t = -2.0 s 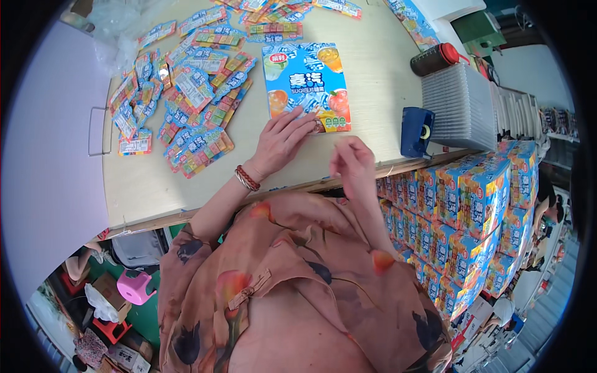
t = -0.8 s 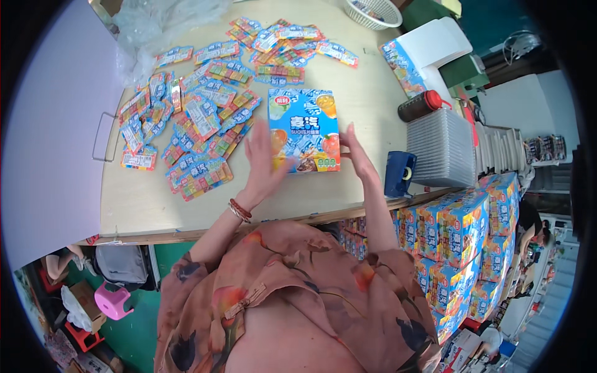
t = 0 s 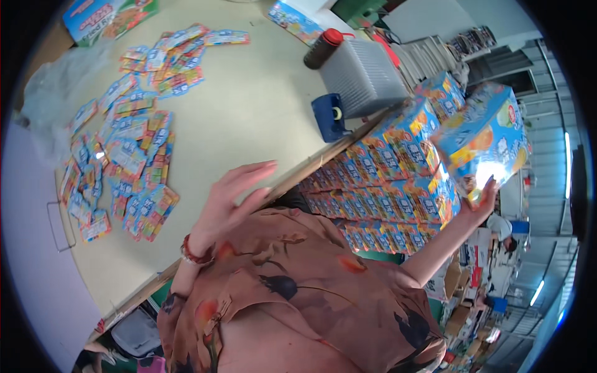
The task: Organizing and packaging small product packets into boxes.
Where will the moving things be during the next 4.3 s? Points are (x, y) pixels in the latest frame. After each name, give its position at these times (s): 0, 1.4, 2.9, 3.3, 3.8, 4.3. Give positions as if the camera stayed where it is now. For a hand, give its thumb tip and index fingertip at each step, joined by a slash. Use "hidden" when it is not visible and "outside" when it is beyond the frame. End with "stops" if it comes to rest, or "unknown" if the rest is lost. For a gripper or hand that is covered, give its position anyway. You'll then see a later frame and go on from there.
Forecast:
closed blue candy box: (481, 140) (434, 132) stops
blue folding display box with white interior: (308, 19) (308, 19) (158, 119) (222, 103) (251, 107) (249, 105)
left hand: (265, 192)/(272, 167) (195, 202)/(192, 191) (153, 117)/(135, 126) (210, 126)/(189, 104) (227, 128)/(227, 119) (240, 147)/(234, 135)
right hand: (496, 183)/(491, 175) (326, 77)/(327, 72) (177, 127)/(176, 113) (241, 111)/(241, 104) (281, 89)/(286, 85) (255, 108)/(253, 106)

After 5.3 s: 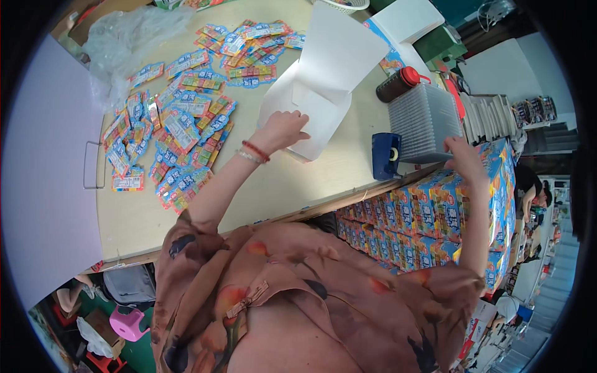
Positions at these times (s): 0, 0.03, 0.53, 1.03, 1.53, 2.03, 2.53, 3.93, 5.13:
blue folding display box with white interior: (312, 98) (312, 98) (304, 102) (309, 100) (309, 97) (311, 97) (309, 96) (308, 94) (336, 83)
clear plastic tray: hidden hidden (444, 115) (446, 116) (445, 115) (444, 116) (444, 114) (302, 115) hidden
left hand: (299, 143)/(294, 127) (301, 143)/(294, 127) (285, 161)/(287, 156) (294, 155)/(301, 139) (298, 161)/(305, 147) (305, 167)/(311, 157) (305, 171)/(314, 161) (305, 141)/(305, 119) (250, 99)/(238, 82)
right hand: (449, 163)/(450, 148) (450, 164)/(450, 148) (445, 151)/(445, 146) (448, 154)/(449, 151) (446, 156)/(447, 149) (448, 151)/(448, 149) (465, 125)/(465, 123) (449, 117)/(474, 118) (277, 28)/(287, 25)

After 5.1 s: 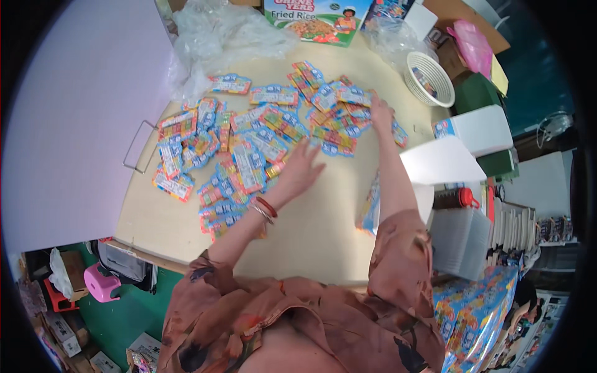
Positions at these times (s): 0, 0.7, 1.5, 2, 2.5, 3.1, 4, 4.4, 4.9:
pile of loose colorful candy packets: (257, 145) (279, 146) (233, 188) (233, 184) (238, 181) (236, 184) (235, 168) stops
stack of colorful candy packets: hidden hidden hidden hidden hidden hidden (236, 262) (212, 241) (229, 247)
left hand: (323, 167)/(318, 144) (316, 93)/(315, 82) (213, 183)/(197, 155) (229, 229)/(202, 214) (198, 146)/(180, 129) (205, 157)/(197, 137) (226, 269)/(219, 259) (209, 254)/(210, 248) (221, 259)/(222, 250)
right hand: (368, 99)/(376, 97) (352, 100)/(365, 99) (287, 149)/(294, 133) (275, 122)/(275, 110) (227, 97)/(226, 87) (250, 150)/(248, 138) (286, 208)/(285, 191) (252, 225)/(260, 208) (238, 251)/(242, 240)

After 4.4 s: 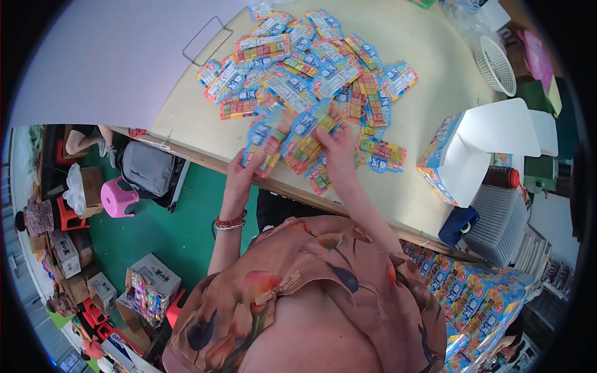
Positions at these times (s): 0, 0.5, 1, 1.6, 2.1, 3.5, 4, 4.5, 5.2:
stack of colorful candy packets: (267, 140) (284, 151) (269, 149) (273, 167) (310, 178) (295, 170) (306, 171) (309, 162) (302, 172)
left hand: (260, 152)/(261, 149) (271, 162)/(273, 155) (255, 146)/(258, 114) (257, 171)/(255, 149) (301, 192)/(290, 155) (284, 181)/(276, 151) (295, 185)/(268, 130) (298, 181)/(285, 137) (287, 184)/(290, 149)
right hand: (321, 127)/(332, 114) (293, 157)/(299, 147) (329, 176)/(328, 142) (352, 164)/(358, 155) (326, 156)/(324, 146) (356, 123)/(357, 104) (288, 138)/(276, 122) (309, 103)/(313, 88) (326, 119)/(325, 118)

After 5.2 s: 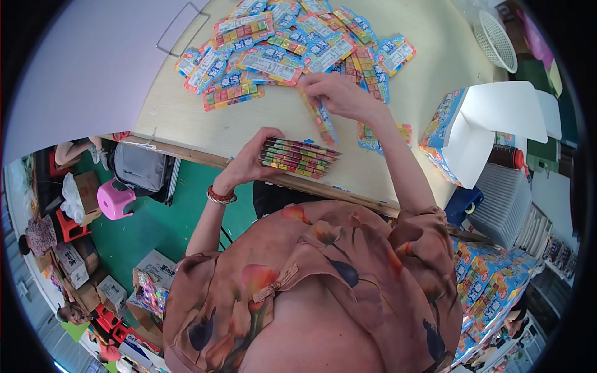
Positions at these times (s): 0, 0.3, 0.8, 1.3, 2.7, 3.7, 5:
stack of colorful candy packets: (298, 158) (299, 150) (292, 145) (300, 120) (301, 152) (308, 139) (308, 139)
left hand: (282, 172)/(283, 134) (285, 171)/(279, 123) (285, 167)/(271, 131) (290, 150)/(274, 116) (287, 172)/(285, 116) (297, 160)/(265, 96) (293, 163)/(287, 108)
right hand: (320, 100)/(318, 99) (288, 106)/(281, 103) (282, 75)/(261, 55) (336, 78)/(345, 61) (312, 123)/(310, 126) (318, 106)/(310, 107) (331, 68)/(338, 48)

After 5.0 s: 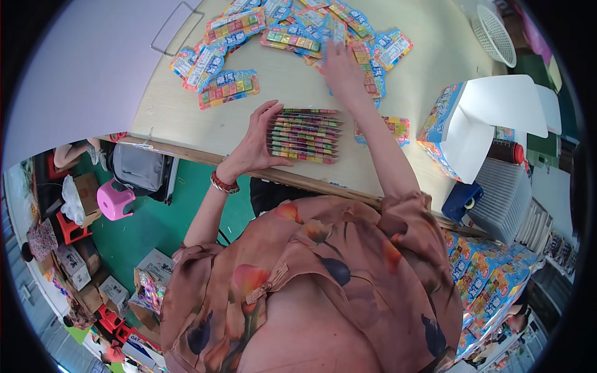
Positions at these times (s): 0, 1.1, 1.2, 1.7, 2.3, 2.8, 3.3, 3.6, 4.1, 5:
colorful candy packet: hidden hidden hidden (311, 111) (312, 109) (311, 108) (311, 108) (312, 108) (311, 109) (311, 99)
left hand: (290, 160)/(281, 104) (285, 159)/(268, 95) stops
right hand: (326, 63)/(332, 43) (351, 128)/(343, 101) (357, 127)/(347, 101) (356, 128)/(338, 109) (346, 123)/(340, 113) (342, 136)/(339, 114) (336, 147)/(336, 112) (333, 153)/(335, 111) (334, 146)/(337, 110) (324, 179)/(340, 120)

